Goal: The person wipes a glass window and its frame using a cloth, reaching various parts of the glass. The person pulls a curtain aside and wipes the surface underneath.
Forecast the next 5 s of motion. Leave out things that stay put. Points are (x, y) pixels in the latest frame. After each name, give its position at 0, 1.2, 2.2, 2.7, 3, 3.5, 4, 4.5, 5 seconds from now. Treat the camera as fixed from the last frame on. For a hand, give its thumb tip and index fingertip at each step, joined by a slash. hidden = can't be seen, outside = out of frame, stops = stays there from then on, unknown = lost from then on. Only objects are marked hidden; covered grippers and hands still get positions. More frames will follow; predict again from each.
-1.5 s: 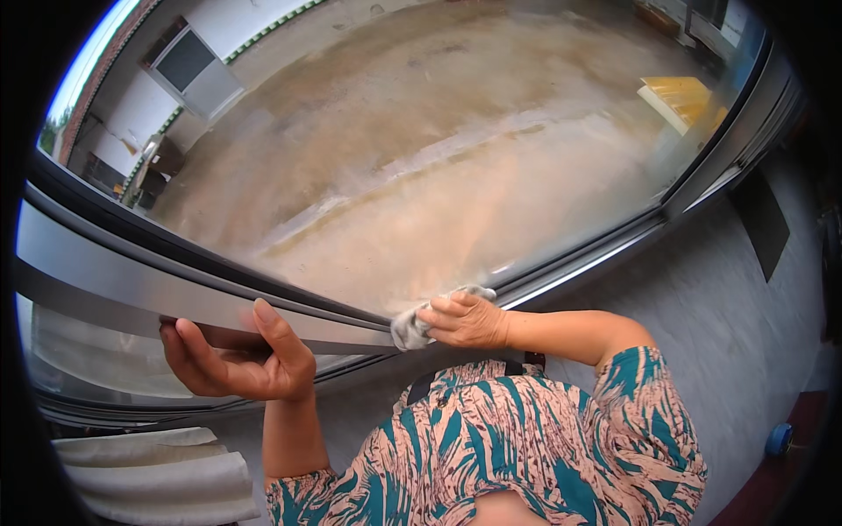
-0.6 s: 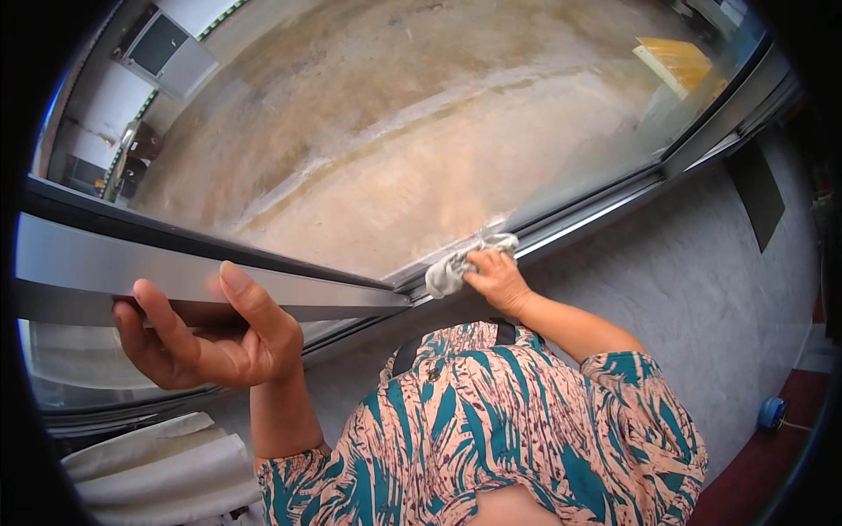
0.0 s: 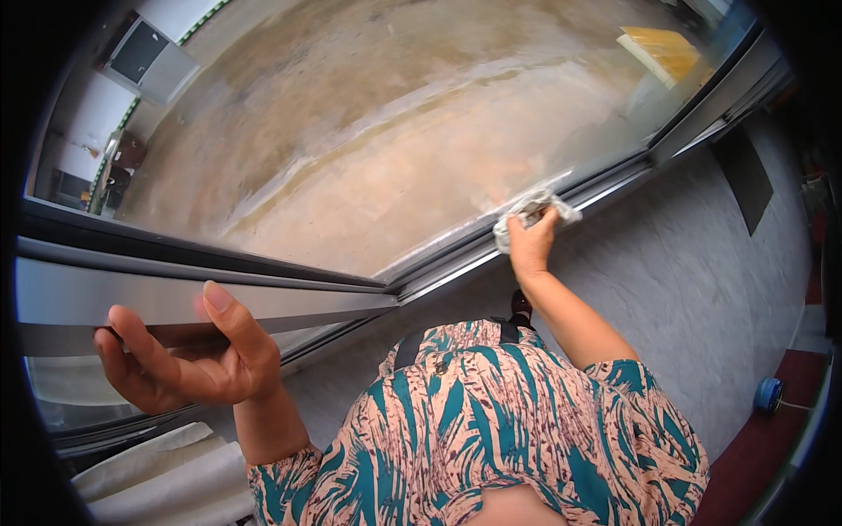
grey-white cleaning cloth: (533, 214) (271, 135) (283, 268) (248, 272) (360, 245) (344, 298) (422, 245) outside hidden
left hand: (192, 290)/(113, 299) (339, 358)/(197, 280) (330, 251)/(291, 254) (291, 262)/(246, 270) (406, 235)/(389, 210) (364, 302)/(355, 280) (439, 258)/(438, 229) (411, 51)/outside unknown
right hand: (511, 214)/(537, 204) (240, 280)/(206, 180) unknown

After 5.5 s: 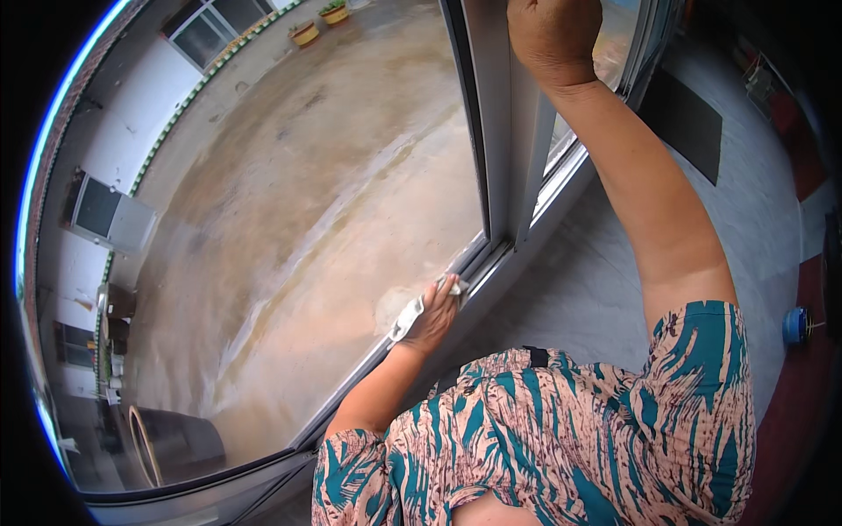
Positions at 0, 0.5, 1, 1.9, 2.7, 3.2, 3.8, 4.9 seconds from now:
grey-white cleaning cloth: (421, 305) (456, 201) (432, 293) (126, 242) (402, 337) (329, 334) (319, 143) (376, 367)
left hand: (448, 308)/(455, 286) (456, 212)/(468, 192) (448, 305)/(460, 287) (153, 271)/(132, 241) (427, 339)/(434, 326) (339, 348)/(333, 336) (327, 166)/(351, 145) (373, 374)/(371, 356)
right hand: outside outside outside outside outside outside (519, 89)/(539, 26) (426, 349)/(403, 320)

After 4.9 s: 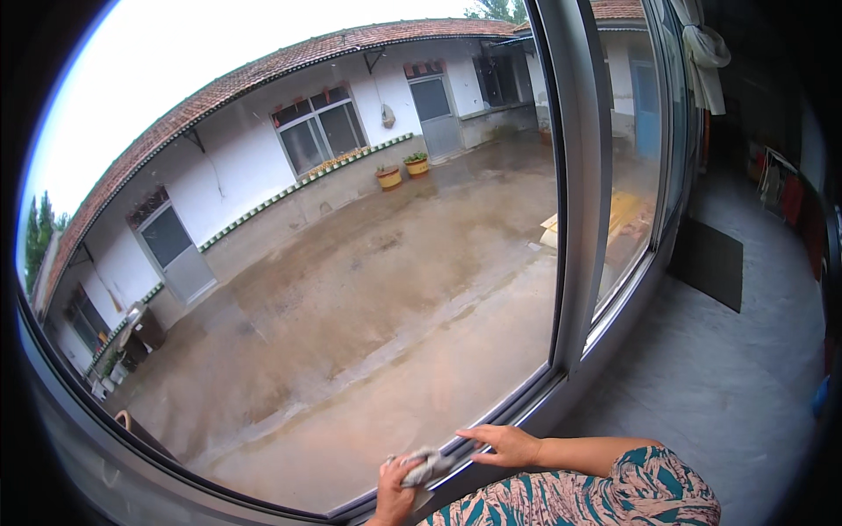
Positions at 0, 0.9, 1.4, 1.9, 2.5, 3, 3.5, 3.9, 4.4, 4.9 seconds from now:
grey-white cleaning cloth: (424, 469) (496, 182) (343, 267) (347, 104) (138, 68) outside outside (128, 316) outside (194, 384)
left hand: (419, 476)/(423, 459) (394, 467)/(399, 447) (221, 502)/(191, 499) (223, 488)/(189, 499) (220, 492)/(192, 498) (230, 495)/(202, 502) (270, 487)/(238, 494) (282, 490)/(243, 490) (285, 492)/(246, 491) (274, 501)/(229, 494)
right hand: (473, 459)/(458, 434) (476, 211)/(500, 170) (351, 279)/(318, 289) (338, 115)/(328, 50) (123, 79)/(103, 78) outside unknown

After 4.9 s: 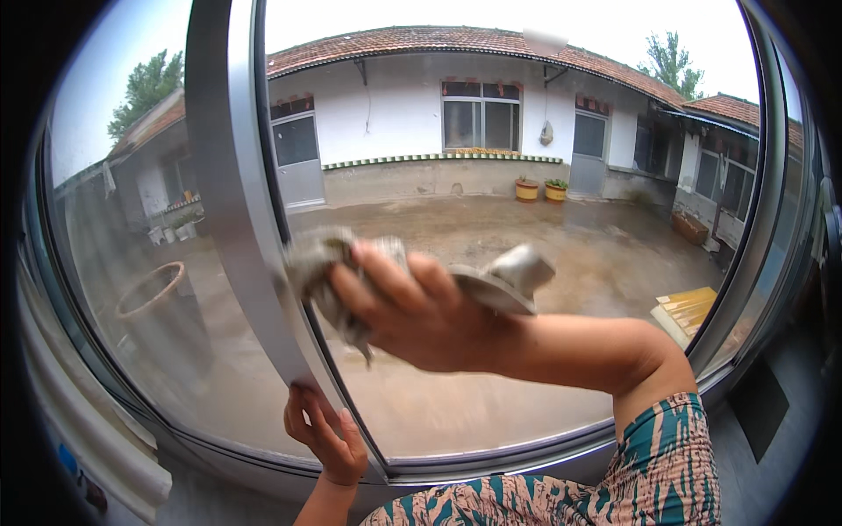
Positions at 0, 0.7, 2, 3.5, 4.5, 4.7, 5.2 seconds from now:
grey-white cleaning cloth: (375, 279) (643, 171) (530, 401) (622, 367) (602, 404) (598, 412) (536, 446)
left hand: (341, 418)/(304, 392) (325, 419)/(292, 396) (370, 420)/(359, 393) (389, 446)/(396, 431) (393, 462)/(401, 448) (397, 467)/(406, 453) (396, 494)/(403, 480)
right hand: (366, 318)/(353, 292) (544, 41)/(513, 52) (520, 410)/(525, 392) (606, 363)/(625, 353) (575, 411)/(604, 394) (572, 415)/(603, 404) (523, 439)/(542, 438)

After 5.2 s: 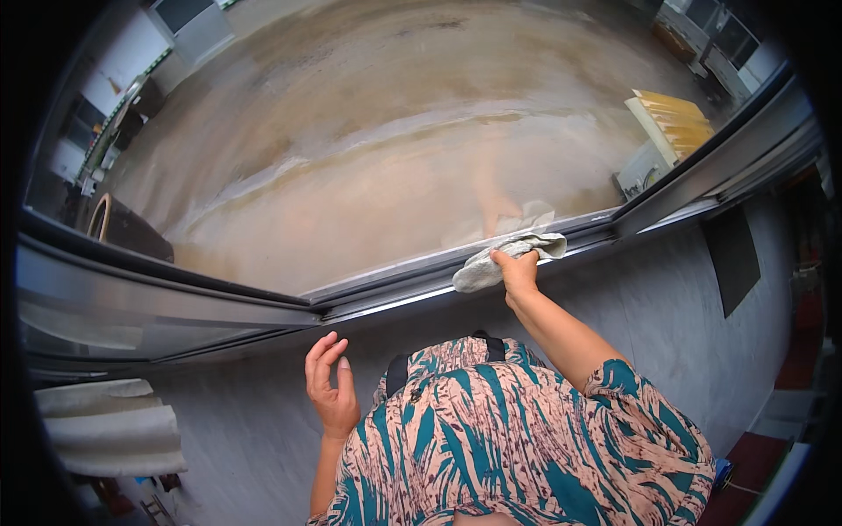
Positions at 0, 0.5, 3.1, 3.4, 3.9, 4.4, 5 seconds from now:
grey-white cleaning cloth: (507, 259) (441, 264) hidden hidden (405, 189) (338, 160) hidden
left hand: (343, 361)/(345, 343) (341, 373)/(343, 357) (349, 357)/(352, 345) (345, 358)/(348, 347) (388, 326)/(395, 306) (437, 199)/(391, 167) unknown
right hand: (490, 251)/(513, 247) (424, 256)/(437, 250) unknown

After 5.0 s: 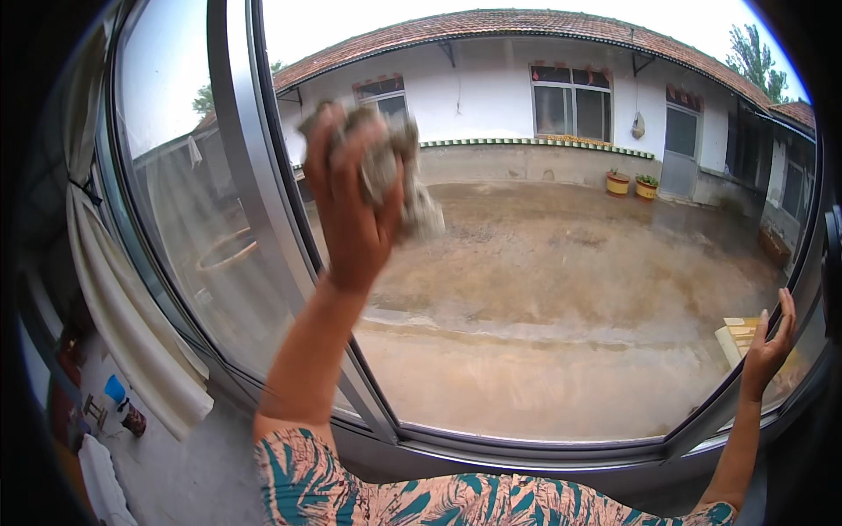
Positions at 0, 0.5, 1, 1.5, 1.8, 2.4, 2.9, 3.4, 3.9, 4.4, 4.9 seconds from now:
grey-white cleaning cloth: (375, 164) (397, 128) (385, 272) outside (486, 307) outside (579, 253) outside (796, 129) (691, 376) (611, 452)
left hand: (398, 166)/(378, 129) (432, 133)/(396, 102) (410, 280)/(339, 255) (349, 8)/outside (490, 323)/(475, 292) outside (568, 270)/(604, 256) unknown
right hand: (771, 313)/(782, 290) (789, 298)/(802, 282) (798, 320)/(810, 310) (790, 321)/(806, 308) (789, 327)/(806, 312) (786, 324)/(804, 309) (789, 317)/(810, 302) (778, 312)/(805, 292) (770, 319)/(806, 288) (773, 321)/(804, 299) (773, 329)/(806, 299)

